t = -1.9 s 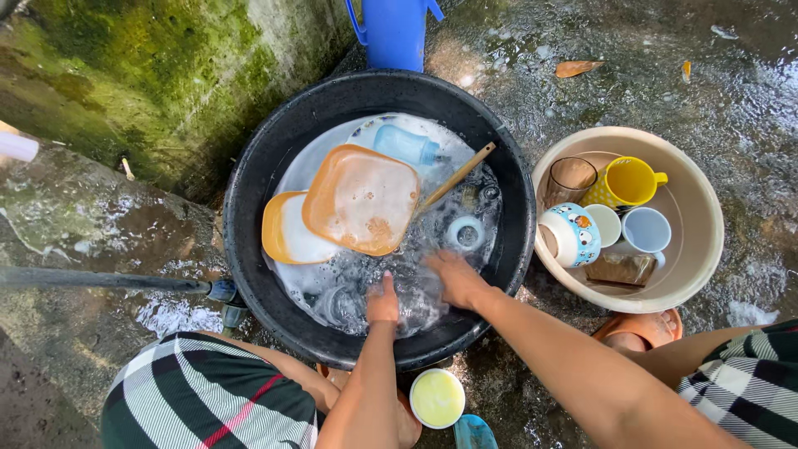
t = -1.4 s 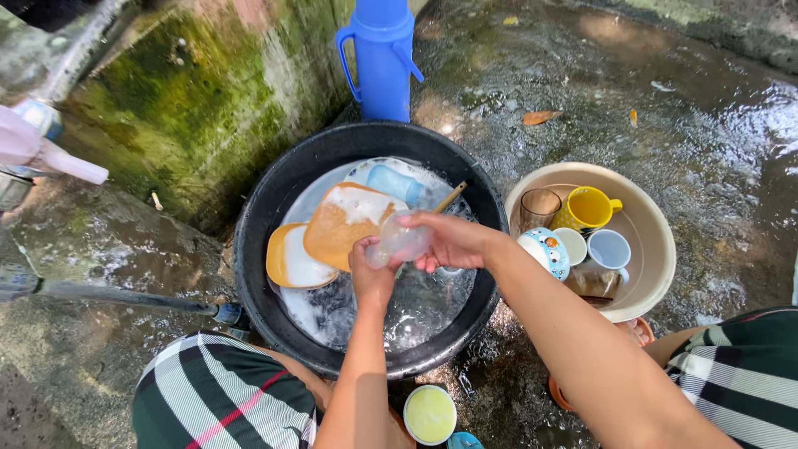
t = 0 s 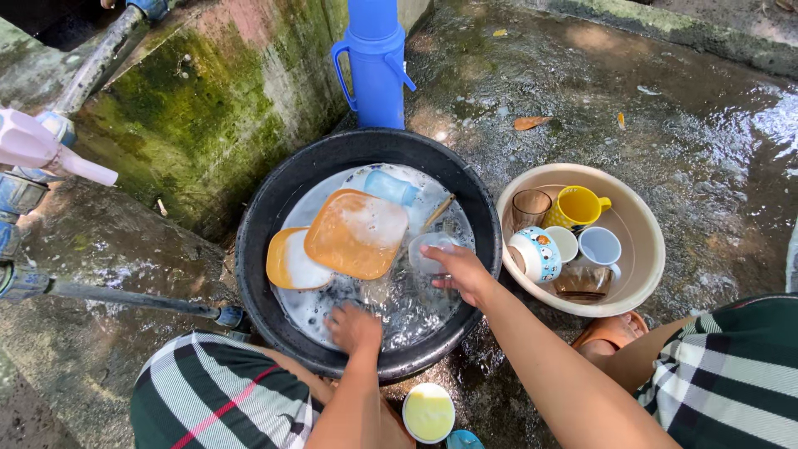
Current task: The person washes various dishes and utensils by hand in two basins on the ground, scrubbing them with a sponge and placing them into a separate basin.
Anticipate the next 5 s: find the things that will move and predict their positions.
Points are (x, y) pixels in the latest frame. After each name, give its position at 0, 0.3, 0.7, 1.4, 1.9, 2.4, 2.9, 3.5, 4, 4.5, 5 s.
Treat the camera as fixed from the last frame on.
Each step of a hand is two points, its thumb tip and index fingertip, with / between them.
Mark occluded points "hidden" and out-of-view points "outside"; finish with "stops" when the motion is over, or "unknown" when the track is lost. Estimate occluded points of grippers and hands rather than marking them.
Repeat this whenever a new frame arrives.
clear plastic cup: (431, 253) (436, 248) (449, 238) (423, 265) (425, 265) (453, 264) (484, 247) (640, 222) (614, 215) stops
clear plastic cup: (417, 285) (435, 303) (425, 273) (409, 284) (411, 282) (437, 272) (471, 251) (624, 217) (616, 213) stops
large orange square plate: (355, 233) (355, 233) (355, 233) (355, 233) (355, 233) (355, 233) (355, 233) (355, 233) (355, 233) (359, 246) (373, 243)
left hand: (376, 313)/(354, 299) (416, 299)/(425, 298) (405, 261)/(418, 260) (391, 257)/(402, 256) (382, 257)/(397, 255) (390, 256)/(409, 256) (395, 257)/(414, 257) (401, 259)/(418, 261) (402, 271)/(407, 274) (363, 290)/(360, 283) (361, 268)/(349, 265)
right hand: (423, 250)/(425, 252) (431, 244)/(432, 247) (449, 231)/(444, 236) (420, 262)/(420, 270) (418, 269)/(414, 271) (448, 260)/(442, 263) (492, 241)/(484, 241) (635, 213)/(638, 223) (562, 208)/(579, 192) (428, 275)/(426, 276) (396, 226)/(391, 227)

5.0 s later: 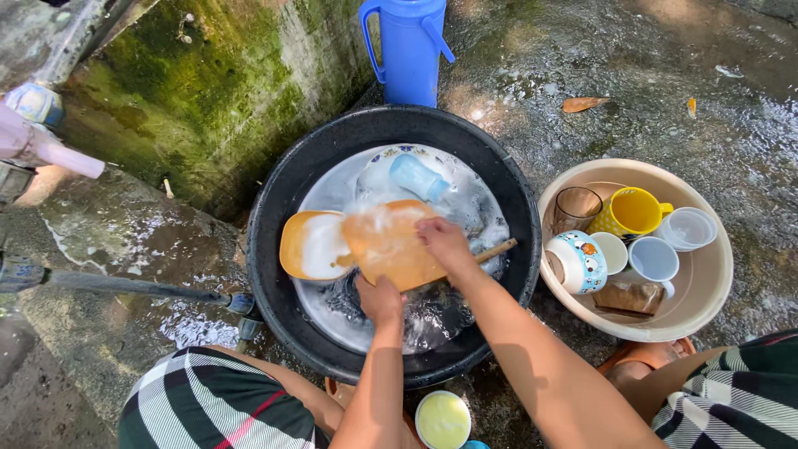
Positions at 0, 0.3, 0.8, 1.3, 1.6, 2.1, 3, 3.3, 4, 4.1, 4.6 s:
large orange square plate: (397, 246) (394, 237) (422, 261) (465, 266) (465, 261) (421, 249) (425, 216) (591, 165) (644, 189) stops
bunch of gold spoons and forks: hidden hidden hidden hidden hidden hidden hidden (411, 247) (409, 237) (405, 238) (383, 216)
left hand: (382, 276)/(369, 268) (386, 234)/(363, 215) (380, 275)/(378, 270) (407, 281)/(418, 277) (402, 271)/(417, 269) (396, 290)/(393, 282) (429, 264)/(442, 265) (459, 254)/(464, 254) (416, 255)/(420, 254) (398, 255)/(400, 252) (389, 228)/(371, 214)
right hand: (424, 229)/(418, 228) (450, 259)/(457, 243) (435, 296)/(447, 273) (427, 275)/(429, 245) (423, 268)/(426, 244) (476, 253)/(470, 255) (464, 223)/(460, 173) (662, 168)/(633, 134) (562, 192)/(568, 163) (507, 215)/(506, 195) (440, 258)/(437, 246)

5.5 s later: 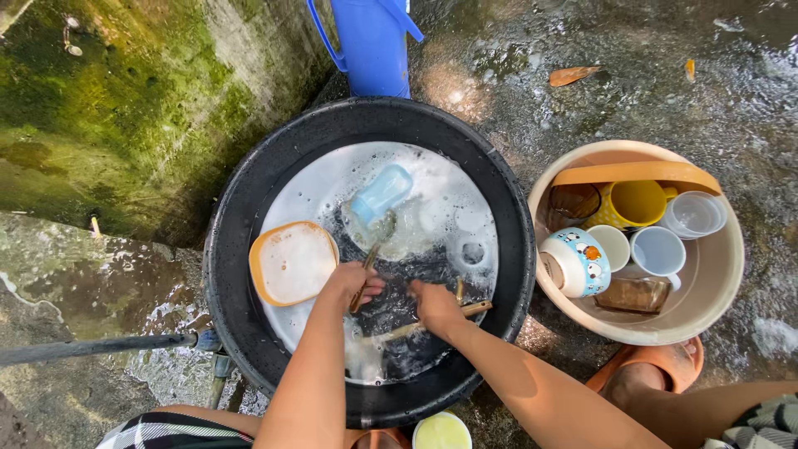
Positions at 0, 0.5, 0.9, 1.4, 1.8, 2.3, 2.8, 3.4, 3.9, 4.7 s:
bunch of gold spoons and forks: (372, 259) (405, 284) (416, 287) (430, 292) (385, 247) (400, 308) (398, 316) (411, 309) (397, 312) (412, 302)
left hand: (372, 271)/(373, 273) (396, 311)/(393, 311) (400, 325)/(397, 315) (414, 305)/(416, 299) (395, 262)/(393, 260) (394, 320)/(397, 323) (397, 298)/(405, 304) (421, 307)/(417, 303) (404, 298)/(406, 302) (416, 290)/(421, 291)
right hand: (421, 296)/(416, 288) (444, 274)/(454, 274) (454, 269)/(462, 271) (451, 262)/(457, 252) (445, 208)/(448, 206) (423, 320)/(425, 319) (401, 319)/(395, 324) (444, 272)/(452, 268) (445, 255)/(448, 243) (436, 265)/(435, 270)

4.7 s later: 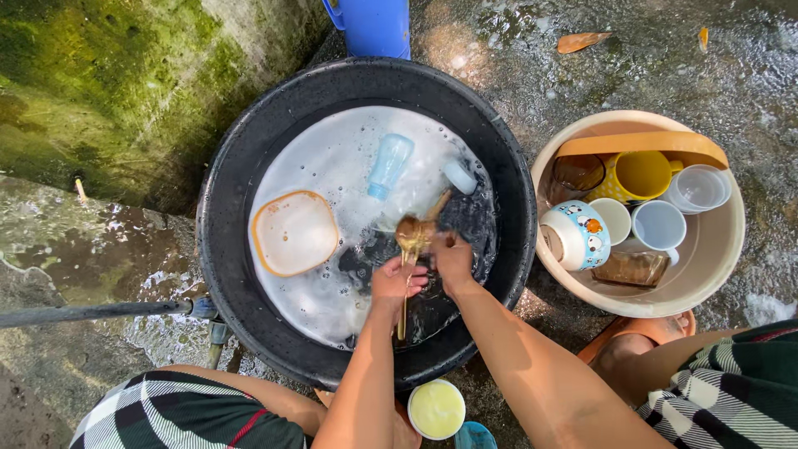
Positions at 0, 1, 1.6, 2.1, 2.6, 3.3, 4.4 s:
bunch of gold spoons and forks: (407, 271) (398, 244) (411, 277) (405, 253) (421, 282) (493, 186) (704, 270)
left hand: (411, 259)/(416, 260) (405, 250)/(416, 252) (414, 270)/(423, 276) (403, 255)/(406, 259) (426, 274)/(428, 278) (469, 235)/(464, 223) (484, 272)/(483, 272)
right hand: (431, 235)/(430, 239) (441, 223)/(436, 227) (431, 237)/(430, 242) (418, 228)/(419, 220) (433, 235)/(437, 235) (473, 184)/(456, 175) (685, 248)/(696, 254)

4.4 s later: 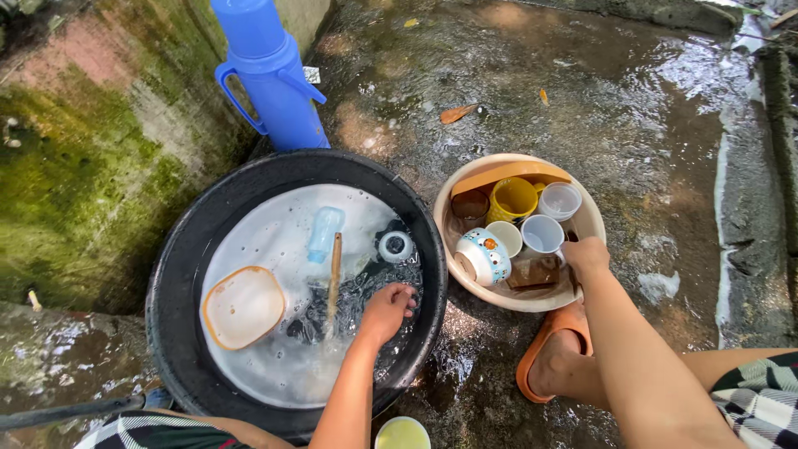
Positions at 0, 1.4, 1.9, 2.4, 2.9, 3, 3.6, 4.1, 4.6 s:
white plate with floral rim: hidden (359, 275) (351, 325) (340, 318) (329, 316) (323, 319) (323, 318) (305, 304) (272, 297)
left hand: (408, 292)/(410, 294) (373, 311)/(379, 317) (357, 337)/(333, 335) (386, 312)/(372, 289) (348, 298)/(319, 275) (346, 296)/(314, 275) (357, 299)/(333, 278) (300, 316)/(295, 306) (271, 293)/(275, 287)
right hand: (563, 245)/(573, 249) (387, 264)/(397, 253) (380, 291)/(383, 289) (380, 284)/(374, 287) (368, 280)/(362, 288) (364, 281)/(357, 289) (361, 278)/(354, 282) (388, 280)/(371, 293) (284, 273)/(273, 262)

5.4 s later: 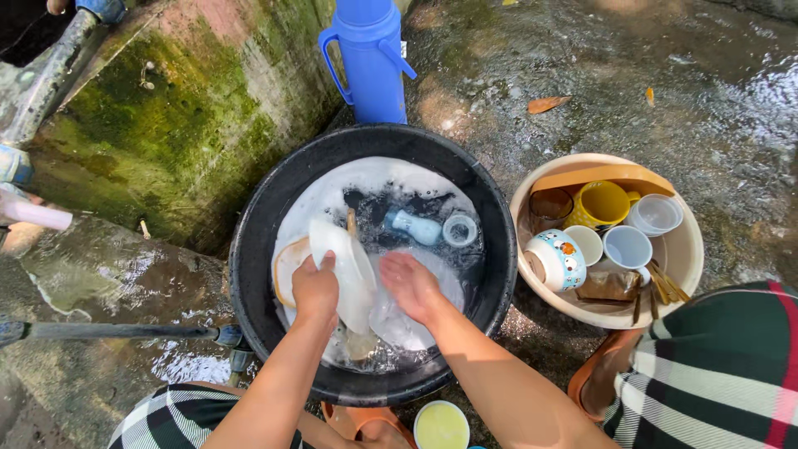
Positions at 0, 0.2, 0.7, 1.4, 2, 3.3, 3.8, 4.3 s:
white plate with floral rim: (343, 274) (327, 259) (532, 155) (571, 179) (592, 173) stops
white plate with pink flowers: (416, 299) (416, 299) (416, 299) (416, 299) (399, 294) (347, 282) (352, 280) (374, 282)
left hand: (330, 253)/(336, 249) (319, 248)/(323, 241) (449, 212)/(462, 211) (398, 230)/(402, 231) (393, 321)/(375, 295) (299, 246)/(303, 259) (309, 249)/(314, 262) (356, 277)/(370, 267)
right hand: (403, 258)/(388, 256) (366, 292)/(340, 249) (568, 153)/(527, 130) (577, 186)/(557, 168) (438, 284)/(451, 263) (435, 292)/(440, 279) (326, 323)/(320, 289) (415, 271)/(405, 271)

